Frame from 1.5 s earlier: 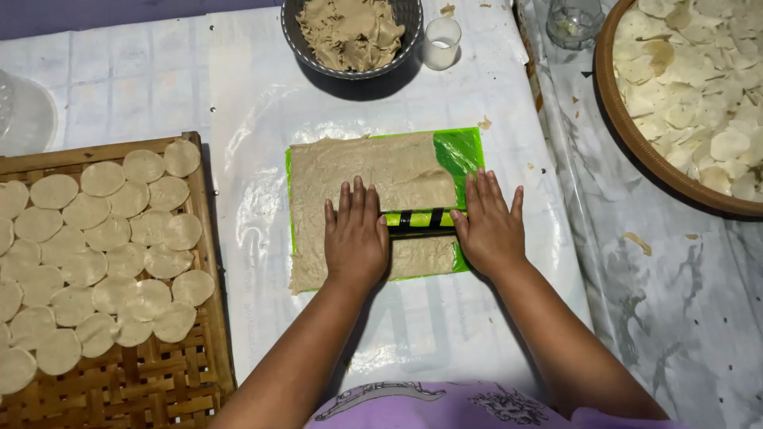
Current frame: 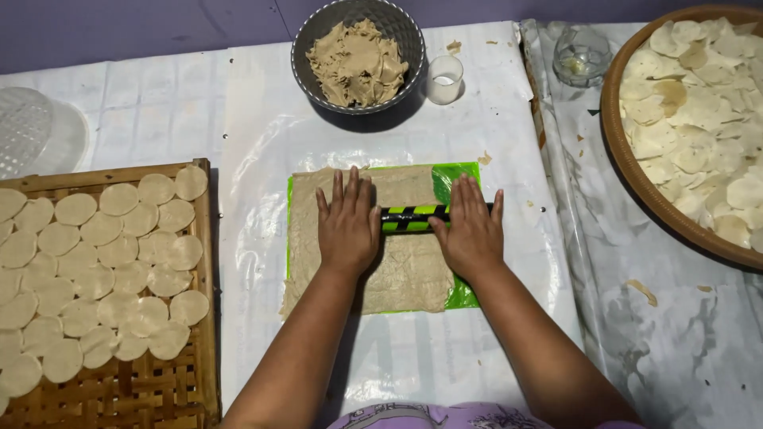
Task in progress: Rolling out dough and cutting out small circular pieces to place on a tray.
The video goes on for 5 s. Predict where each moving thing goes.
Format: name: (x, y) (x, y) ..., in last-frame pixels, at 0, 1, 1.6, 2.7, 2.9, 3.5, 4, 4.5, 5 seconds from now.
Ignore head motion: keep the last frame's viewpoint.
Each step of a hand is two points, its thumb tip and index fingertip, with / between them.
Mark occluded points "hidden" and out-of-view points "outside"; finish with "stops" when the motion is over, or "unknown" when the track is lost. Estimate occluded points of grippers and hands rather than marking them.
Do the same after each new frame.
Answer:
green and black striped rolling pin: (414, 218) (416, 176) (424, 156) (351, 225) stops
yellow plastic spatula: hidden (485, 268) (485, 268) (462, 74) (418, 38) (368, 42) (369, 73) (368, 47) (344, 76)
gray bowl of dough: (358, 56) (358, 56) (358, 56) (358, 56) (371, 40) (360, 44) (360, 49) (365, 53) (366, 54)
left hand: (379, 207)/(368, 180) (390, 169)/(373, 149) (396, 175)/(379, 144) (358, 152)/(332, 133) (367, 85)/(336, 86) (347, 96)/(309, 81) (343, 102)/(304, 83) (327, 82)/(310, 81) (324, 84)/(307, 82)
right hand: (429, 218)/(454, 184) (429, 161)/(451, 138) (497, 159)/(510, 159) (491, 116)/(492, 110) (444, 67)/(445, 63) (389, 59)/(395, 64) (385, 94)/(388, 93) (387, 69)/(389, 78) (361, 99)/(366, 104)

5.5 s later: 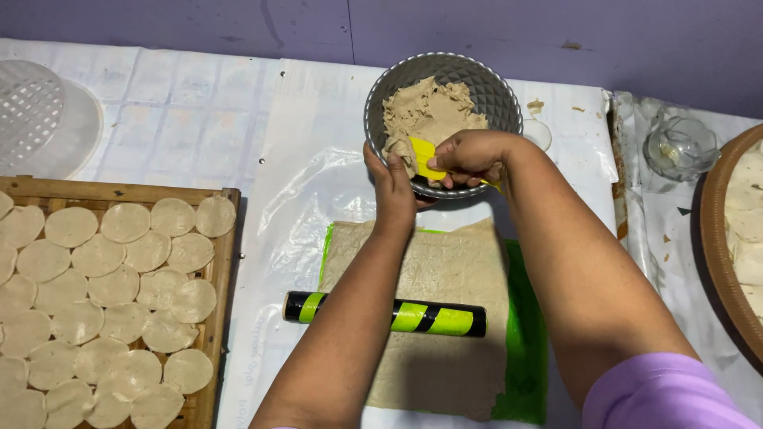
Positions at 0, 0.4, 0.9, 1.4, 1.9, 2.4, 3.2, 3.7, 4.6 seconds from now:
green and black striped rolling pin: (387, 315) (387, 315) (391, 304) (391, 302) (390, 301) (393, 278) (508, 332) (506, 278) (498, 315)
yellow plastic spatula: (444, 167) (457, 170) (579, 302) (548, 358) (567, 375) (711, 415) (684, 408) stops
lump of beige dough: (402, 153) (406, 131) (545, 263) (517, 328) (531, 340) (531, 340) (522, 332) (511, 324) hidden
left hand: (385, 153)/(367, 142) (389, 159)/(376, 131) (386, 293)/(374, 273) (379, 335)/(368, 292) (379, 331)/(370, 293) (382, 323)/(363, 287) (504, 341)/(489, 303) (480, 236)/(470, 228) (473, 274)/(471, 238)
right hand: (438, 164)/(439, 174) (438, 155)/(438, 166) (566, 296)/(560, 312) (544, 386)/(537, 333) (566, 377)/(562, 348) (699, 428)/(713, 402) (540, 350)/(567, 317) (544, 241)/(566, 214) (552, 272)/(567, 243)

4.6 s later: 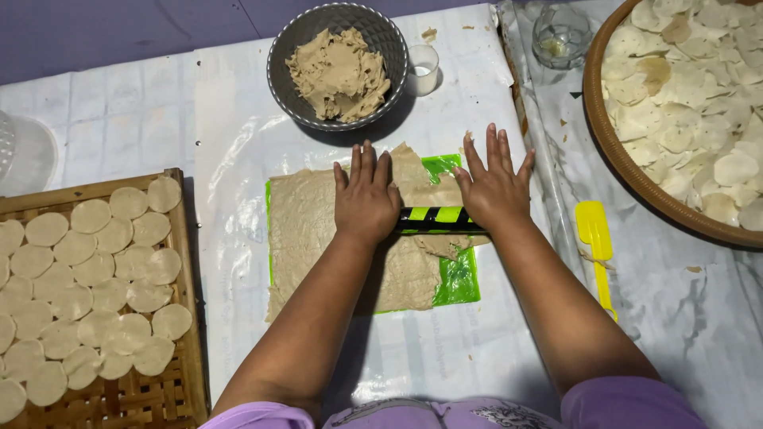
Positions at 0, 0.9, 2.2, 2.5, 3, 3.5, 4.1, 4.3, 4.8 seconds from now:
green and black striped rolling pin: (432, 220) (432, 250) (441, 266) (439, 228) (397, 216) (381, 223) (446, 239) (446, 240) (450, 266)
left hand: (391, 186)/(386, 157) (397, 221)/(385, 184) (378, 277)/(398, 248) (387, 241)/(394, 213) (368, 266)/(354, 239) (357, 273)/(340, 247) (410, 257)/(411, 225) (421, 222)/(405, 215) (418, 250)/(414, 217)
right hand: (455, 165)/(468, 139) (457, 197)/(468, 171) (493, 286)/(487, 247) (488, 239)/(489, 203) (489, 251)/(493, 238) (437, 295)/(428, 285) (481, 196)/(494, 178) (472, 198)/(481, 173) (477, 248)/(497, 220)

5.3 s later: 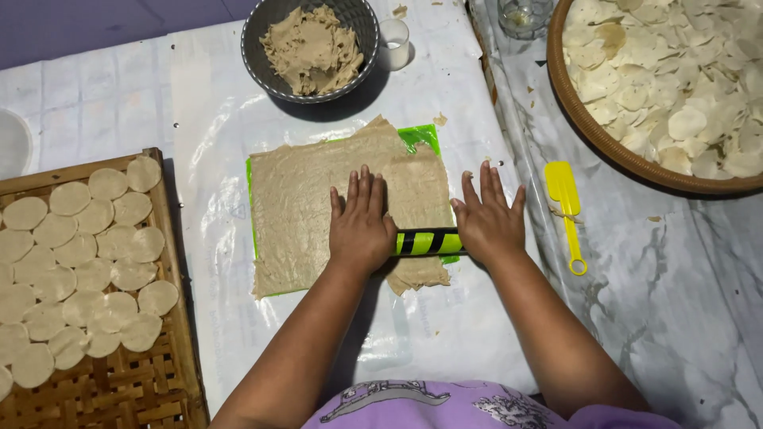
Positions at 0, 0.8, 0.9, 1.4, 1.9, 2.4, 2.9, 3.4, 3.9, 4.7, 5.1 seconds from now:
green and black striped rolling pin: (427, 242) (431, 278) (425, 253) (406, 182) (402, 146) (397, 146) (398, 117) (401, 155) (395, 121) (409, 218) (408, 234)
left hand: (387, 217)/(378, 178) (389, 296)/(387, 257) (386, 275)/(381, 232) (371, 170)/(355, 159) (359, 111)/(349, 120) (379, 164)/(363, 132) (377, 144)/(364, 111) (385, 180)/(372, 146) (377, 103)/(356, 111) (393, 242)/(388, 206) (376, 195)/(362, 166)
right hand: (454, 196)/(467, 176) (476, 295)/(471, 257) (474, 270)/(470, 235) (432, 161)/(447, 136) (420, 94)/(434, 76) (419, 134)/(438, 112) (405, 100)/(419, 83) (431, 175)/(430, 142) (405, 85)/(424, 78) (458, 158)/(465, 155) (424, 187)/(431, 160)

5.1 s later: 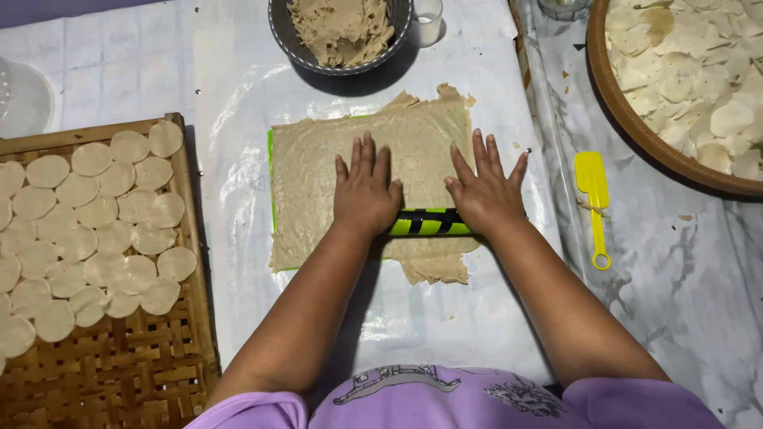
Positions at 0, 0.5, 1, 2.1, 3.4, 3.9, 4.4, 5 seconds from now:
green and black striped rolling pin: (428, 223) (439, 265) (426, 215) (510, 168) (516, 155) stops
yellow plastic spatula: (595, 206) (595, 206) (595, 206) (595, 206) (442, 258) (532, 256) (536, 252) (487, 168)
flat dough offcut: hidden hidden hidden (442, 282) (435, 279) (448, 275) (348, 204) (271, 90)
left hand: (398, 181)/(385, 151) (405, 266)/(390, 230) (381, 234)/(386, 202) (425, 316)/(428, 280) (424, 308)/(436, 287) (449, 294)/(439, 277) (324, 201)/(330, 195) (285, 94)/(283, 87)
right hand: (447, 176)/(455, 148) (446, 257)/(453, 218) (472, 234)/(454, 201) (510, 217)/(549, 179) (434, 261)/(433, 259) (543, 262)/(532, 262) (542, 264)/(537, 250) (490, 176)/(481, 165)

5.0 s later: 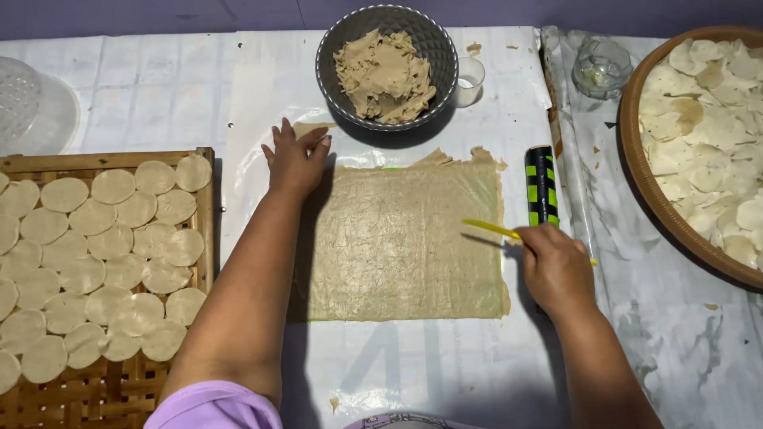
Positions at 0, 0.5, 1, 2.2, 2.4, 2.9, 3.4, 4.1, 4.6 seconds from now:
yellow plastic spatula: (522, 237) (464, 150) (485, 159) stops
small clear plastic cup cutter: (467, 81) (467, 81) (467, 81) (416, 219) (376, 249) (330, 280) (319, 281) (321, 277) (365, 278)
left hand: (327, 141)/(324, 133) (336, 263)/(326, 237) (313, 283)/(301, 255) (284, 296)/(274, 276) (282, 296)/(273, 276) (272, 306)/(289, 288) stops
right hand: (527, 248)/(519, 235) (471, 155)/(466, 133) (513, 146)/(520, 120) (426, 244)/(420, 239) (394, 281)/(377, 271) (342, 308)/(329, 306) (288, 301)/(299, 271) (292, 292)/(303, 272) (341, 292)/(347, 272)

